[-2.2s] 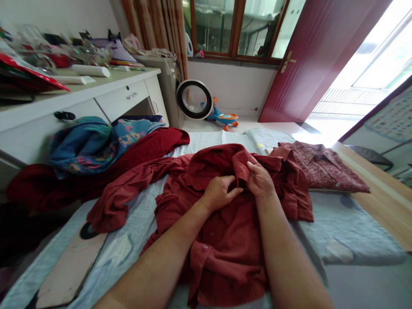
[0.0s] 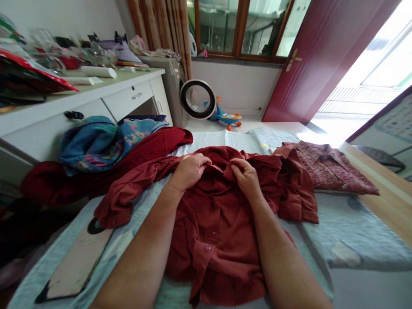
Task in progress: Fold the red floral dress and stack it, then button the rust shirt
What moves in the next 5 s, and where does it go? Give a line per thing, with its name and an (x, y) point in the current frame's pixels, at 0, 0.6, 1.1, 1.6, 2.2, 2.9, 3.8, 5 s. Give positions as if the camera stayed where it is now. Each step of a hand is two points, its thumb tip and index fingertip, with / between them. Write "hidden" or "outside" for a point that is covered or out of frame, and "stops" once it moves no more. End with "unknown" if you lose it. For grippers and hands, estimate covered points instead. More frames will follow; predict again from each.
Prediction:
left hand: (204, 166)/(212, 166) (211, 163)/(217, 165) (225, 181)/(231, 184) (224, 171)/(226, 171) (223, 171)/(224, 170) (221, 172)/(224, 172) (220, 172)/(224, 171) (225, 175)/(224, 178)
right hand: (233, 165)/(231, 161) (245, 161)/(244, 158) (241, 161)/(239, 159) (228, 168)/(223, 168) (226, 171)/(223, 170) (226, 173)/(221, 173) (225, 174)/(221, 174) (225, 174)/(225, 173)

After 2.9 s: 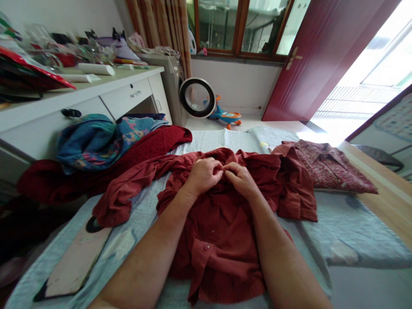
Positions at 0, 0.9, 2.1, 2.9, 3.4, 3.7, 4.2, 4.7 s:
right hand: (225, 172)/(220, 172) (225, 173)/(220, 172) (224, 173)/(224, 172) (225, 174)/(225, 171) (226, 172)/(222, 169) (226, 168)/(223, 168) (228, 169)/(224, 165) (230, 167)/(227, 161)

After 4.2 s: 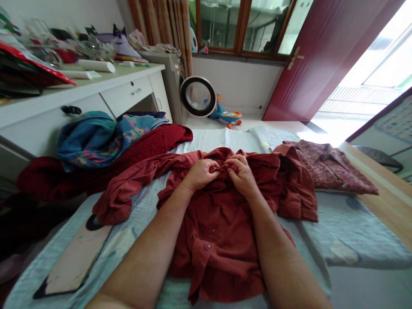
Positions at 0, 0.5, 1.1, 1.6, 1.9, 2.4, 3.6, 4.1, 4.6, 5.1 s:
left hand: (219, 173)/(221, 172) (221, 172)/(224, 170) (203, 156)/(206, 156) (202, 160)/(206, 159) (202, 163)/(208, 160) (223, 166)/(225, 160) (200, 158)/(201, 154) (205, 158)/(203, 151) unknown
right hand: (229, 168)/(225, 164) (232, 166)/(229, 160) (238, 163)/(238, 170) (241, 163)/(241, 164) (243, 165)/(241, 160) (229, 166)/(226, 163) (248, 165)/(242, 160) (245, 162)/(242, 160) (253, 159)/(253, 157) (269, 160)/(267, 155)

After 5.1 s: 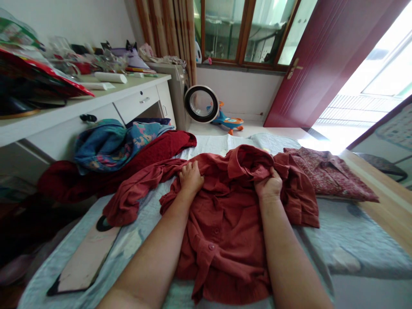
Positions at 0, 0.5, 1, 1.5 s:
left hand: (201, 175)/(197, 164) (198, 165)/(200, 163) (183, 153)/(185, 155) (197, 171)/(199, 169)
right hand: (270, 166)/(268, 162) (251, 170)/(251, 162) (245, 174)/(243, 176) (259, 165)/(254, 161)

